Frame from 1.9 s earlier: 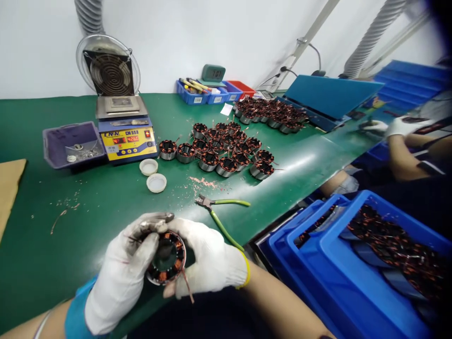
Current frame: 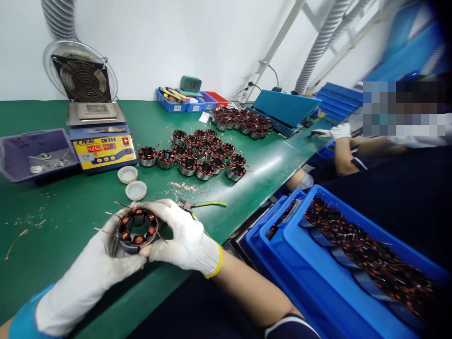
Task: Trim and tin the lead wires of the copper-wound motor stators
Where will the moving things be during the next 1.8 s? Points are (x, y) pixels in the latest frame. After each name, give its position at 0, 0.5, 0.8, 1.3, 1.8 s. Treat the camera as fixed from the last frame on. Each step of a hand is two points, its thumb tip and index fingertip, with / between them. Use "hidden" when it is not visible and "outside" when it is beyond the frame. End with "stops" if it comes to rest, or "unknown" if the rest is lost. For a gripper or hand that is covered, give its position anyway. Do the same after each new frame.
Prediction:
copper-wound motor stator: (138, 230) (141, 237) (143, 241) (164, 200) (153, 185)
right hand: (136, 259)/(137, 206) (153, 269)/(158, 208) (130, 276)/(145, 210) (152, 224)/(159, 186) (150, 201)/(149, 174)

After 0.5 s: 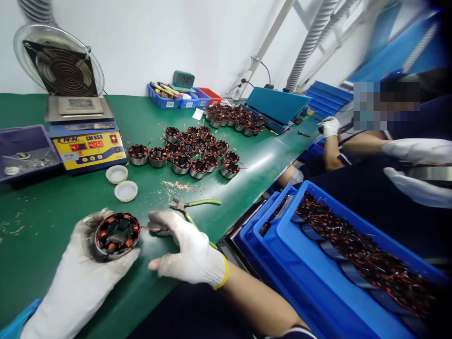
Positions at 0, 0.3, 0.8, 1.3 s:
copper-wound motor stator: (130, 242) (132, 247) (155, 202) (143, 186)
right hand: (143, 276)/(149, 210) (117, 286)/(134, 213) (142, 228)/(149, 187) (140, 203)/(140, 174)

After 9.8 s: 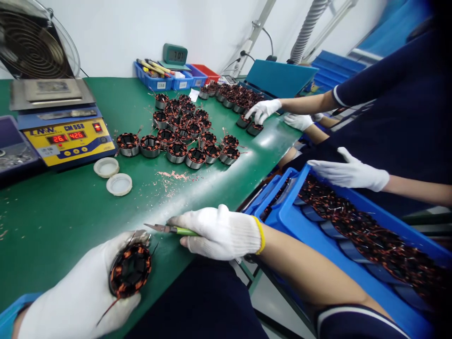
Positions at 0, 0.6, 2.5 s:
green-handled wire cutters: (177, 231) (172, 233) (162, 225)
right hand: (183, 243)/(174, 235) (178, 246)/(171, 241) (150, 252)/(142, 224)

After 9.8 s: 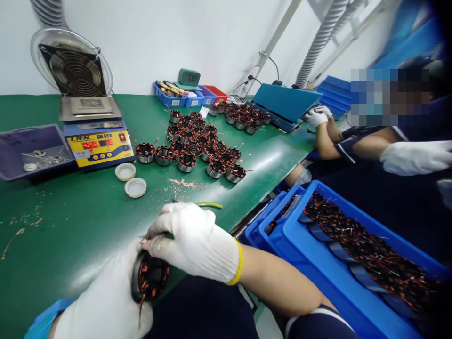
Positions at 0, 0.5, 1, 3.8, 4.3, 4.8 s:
copper-wound motor stator: (150, 275) (147, 269) (140, 247) (128, 267) (127, 226) (135, 244)
left hand: (142, 287)/(165, 244) (144, 281)/(156, 241) unknown
right hand: (144, 245)/(147, 241) (139, 241)/(145, 241) (139, 244)/(148, 239) (124, 265)/(142, 250) (174, 206)/(170, 202) (140, 211)/(138, 213)

